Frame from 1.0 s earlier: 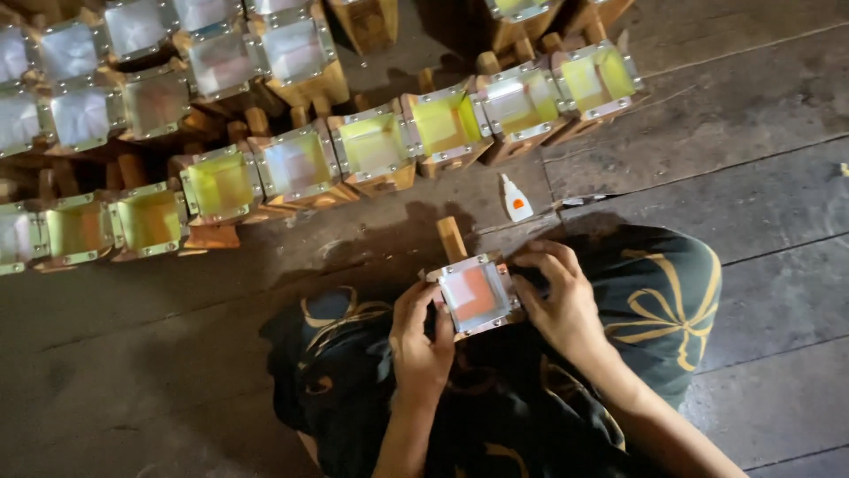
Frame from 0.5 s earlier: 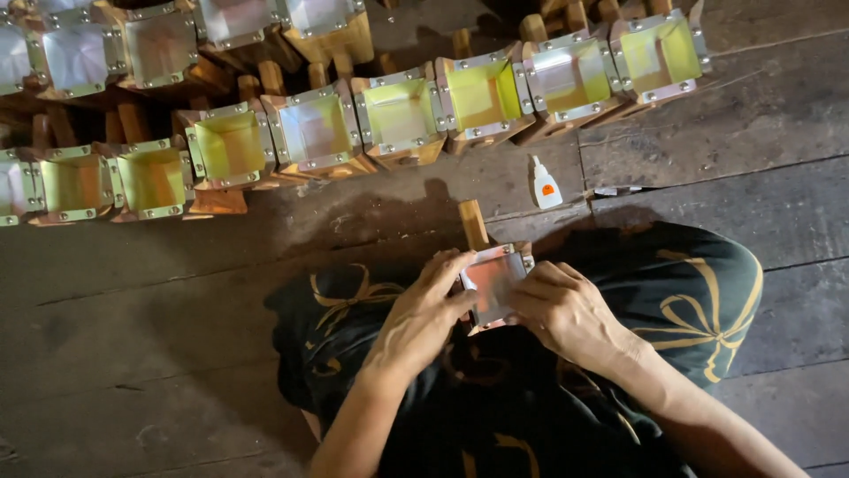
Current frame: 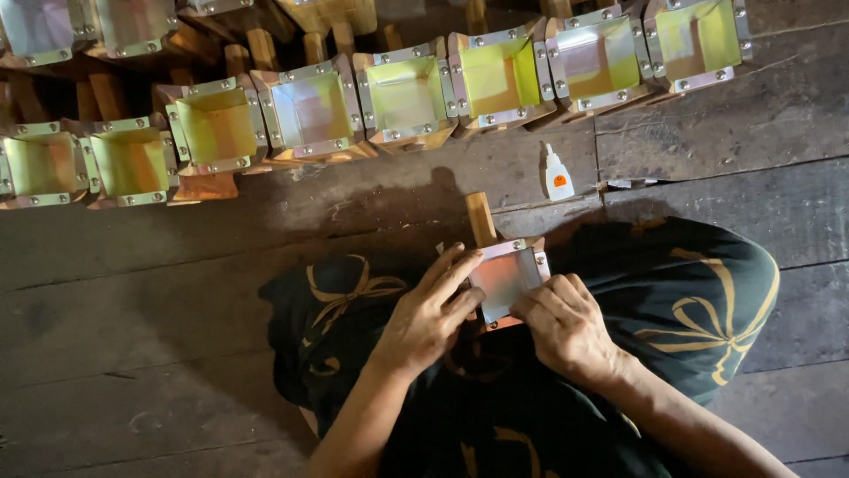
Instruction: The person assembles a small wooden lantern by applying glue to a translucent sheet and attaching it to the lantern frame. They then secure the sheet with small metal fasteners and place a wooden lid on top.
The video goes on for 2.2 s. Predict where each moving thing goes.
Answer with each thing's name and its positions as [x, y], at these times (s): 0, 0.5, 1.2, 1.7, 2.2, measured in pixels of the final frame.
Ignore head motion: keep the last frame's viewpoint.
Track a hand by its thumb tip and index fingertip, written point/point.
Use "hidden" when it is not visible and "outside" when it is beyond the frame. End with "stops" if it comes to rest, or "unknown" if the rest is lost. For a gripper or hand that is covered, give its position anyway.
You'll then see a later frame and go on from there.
left hand: [480, 302]/[479, 291] [481, 325]/[502, 302] [496, 320]/[500, 316] [506, 316]/[516, 318] [538, 353]/[536, 328]
right hand: [519, 305]/[517, 314] [520, 315]/[520, 321] [565, 305]/[560, 290] [540, 331]/[545, 312] [552, 343]/[569, 315]

